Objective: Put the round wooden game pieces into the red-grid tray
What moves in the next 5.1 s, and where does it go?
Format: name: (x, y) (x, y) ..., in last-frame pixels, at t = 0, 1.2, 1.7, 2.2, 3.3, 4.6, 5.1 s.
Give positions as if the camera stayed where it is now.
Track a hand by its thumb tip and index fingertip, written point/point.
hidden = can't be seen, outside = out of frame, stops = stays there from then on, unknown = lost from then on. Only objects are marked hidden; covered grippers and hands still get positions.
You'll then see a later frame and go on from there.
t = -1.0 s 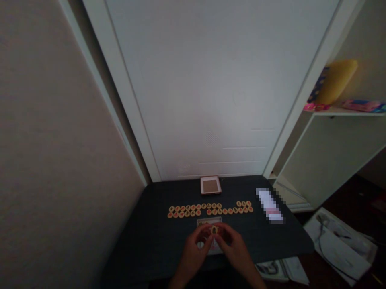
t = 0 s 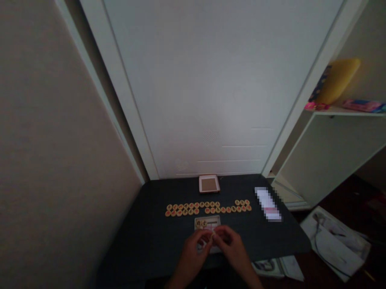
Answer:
round wooden game piece: (213, 234) (210, 227) (208, 228) (203, 230) hidden (197, 239) (197, 238)
left hand: (211, 241)/(213, 236) (196, 229)/(196, 225) (198, 228)/(197, 220) (193, 231)/(193, 228) (197, 244)/(199, 235) (195, 244)/(197, 238) (195, 244)/(197, 238)
right hand: (215, 236)/(213, 234) (212, 229)/(211, 228) (211, 228)/(209, 228) (203, 232)/(204, 234) (204, 233)/(202, 233) (202, 245)/(200, 243) (205, 242)/(200, 241)

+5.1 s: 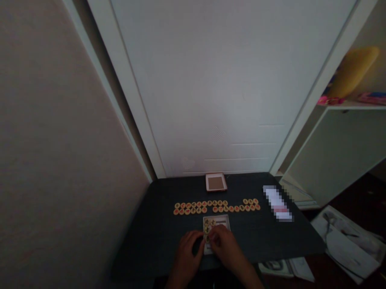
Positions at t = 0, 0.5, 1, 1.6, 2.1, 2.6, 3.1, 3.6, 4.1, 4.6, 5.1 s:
round wooden game piece: (242, 208) (242, 208) (242, 208) (242, 208) (242, 207) (245, 223) (243, 226) (233, 230) (225, 236) (223, 236) (227, 236)
left hand: (204, 242)/(206, 237) (206, 228)/(202, 217) (206, 229)/(203, 218) (204, 230)/(202, 224) (202, 230)/(201, 226) (202, 229)/(201, 226) (202, 229)/(201, 227) (215, 232)/(216, 229) (224, 236)/(226, 234) (224, 239)/(225, 234) (216, 237)/(217, 233)
right hand: (214, 241)/(209, 239) (240, 228)/(238, 227) (233, 237)/(231, 235) (243, 218)/(240, 214) (246, 216)/(240, 208) (249, 235)/(246, 225) (244, 229)/(243, 224) (233, 237)/(231, 227) (225, 244)/(222, 234) (226, 237)/(223, 236) (229, 236)/(224, 232)

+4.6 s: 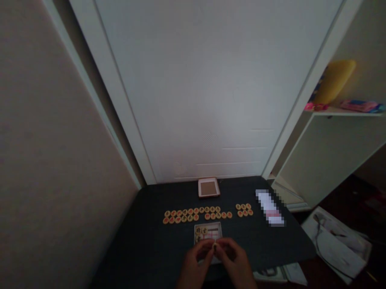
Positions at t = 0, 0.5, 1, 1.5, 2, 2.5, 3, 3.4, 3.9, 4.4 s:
round wooden game piece: (215, 246) (218, 246) (221, 248) (220, 241) (224, 244) (222, 239) (219, 234) (219, 232) (217, 235) (216, 237)
left hand: (216, 249)/(217, 243) (208, 247)/(209, 242) (204, 233)/(208, 224) (202, 237)/(206, 227) (197, 248)/(199, 238) (198, 247)/(200, 238) (196, 247)/(199, 237) (197, 247)/(199, 237) (213, 243)/(217, 235) (216, 244)/(217, 239)
right hand: (217, 247)/(214, 246) (221, 245)/(216, 241) (221, 248)/(217, 244) (220, 246)/(217, 238) (224, 243)/(221, 243) (222, 239)/(219, 236) (220, 234)/(217, 232) (218, 236)/(218, 228) (217, 240)/(213, 228) (219, 238)/(213, 232)

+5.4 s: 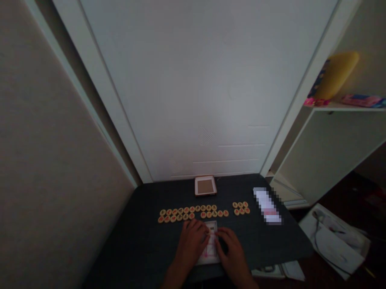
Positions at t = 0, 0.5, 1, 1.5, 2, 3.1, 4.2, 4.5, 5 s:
round wooden game piece: (235, 205) (235, 205) (235, 205) (235, 205) (235, 205) (235, 205) (225, 202) (225, 201) (223, 213)
left hand: (208, 235)/(210, 234) (206, 233)/(209, 231) (205, 233)/(208, 228) (192, 235)/(191, 227) (192, 242)/(194, 230) (190, 239)/(193, 231) (188, 238)/(192, 234) stops
right hand: (218, 241)/(215, 235) (218, 241)/(215, 235) (218, 240)/(215, 235) (218, 241)/(213, 236) (205, 244)/(201, 235) (233, 224)/(232, 216) (226, 204)/(223, 203) (225, 203)/(223, 201) (222, 218)/(220, 213)

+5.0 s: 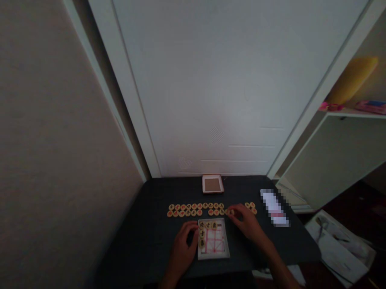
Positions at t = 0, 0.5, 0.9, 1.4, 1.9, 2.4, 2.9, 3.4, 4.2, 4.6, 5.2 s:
round wooden game piece: (231, 212) (226, 224) (224, 222) (237, 205) (233, 202) hidden hidden hidden (235, 204) stops
round wooden game piece: (221, 206) (221, 206) (221, 206) (221, 206) (221, 206) (221, 206) (222, 203) (224, 199) (232, 220) (234, 220) (233, 225)
right hand: (230, 216)/(228, 211) (224, 224)/(221, 223) (223, 227)/(221, 219) (238, 204)/(235, 203) (234, 202)/(232, 202) (226, 206)/(223, 205) (223, 202)/(220, 201) (224, 201)/(222, 197) (236, 223)/(232, 216) (234, 227)/(231, 216) (235, 225)/(230, 220)

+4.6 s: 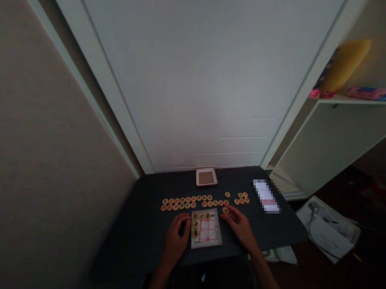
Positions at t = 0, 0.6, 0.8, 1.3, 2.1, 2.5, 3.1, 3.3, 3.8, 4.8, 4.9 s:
round wooden game piece: (226, 210) (224, 215) (225, 214) (210, 223) (199, 229) (199, 230) (195, 241) (195, 242) (195, 241) hidden hidden
left hand: (190, 222)/(191, 220) (191, 222)/(192, 220) (191, 222)/(192, 219) (211, 225)/(211, 221) (200, 231)/(200, 226) (197, 233)/(201, 227) (193, 248)/(197, 234) (194, 249)/(197, 234) (193, 245)/(197, 237) (197, 239)/(196, 239) (197, 239)/(197, 239)
right hand: (225, 216)/(224, 206) (226, 214)/(222, 210) (225, 216)/(222, 207) (214, 226)/(208, 220) (204, 233)/(202, 229) (202, 230)/(200, 227) (198, 242)/(196, 242) (199, 242)/(196, 243) (201, 234)/(195, 235) (207, 231)/(197, 228) (206, 231)/(196, 229)

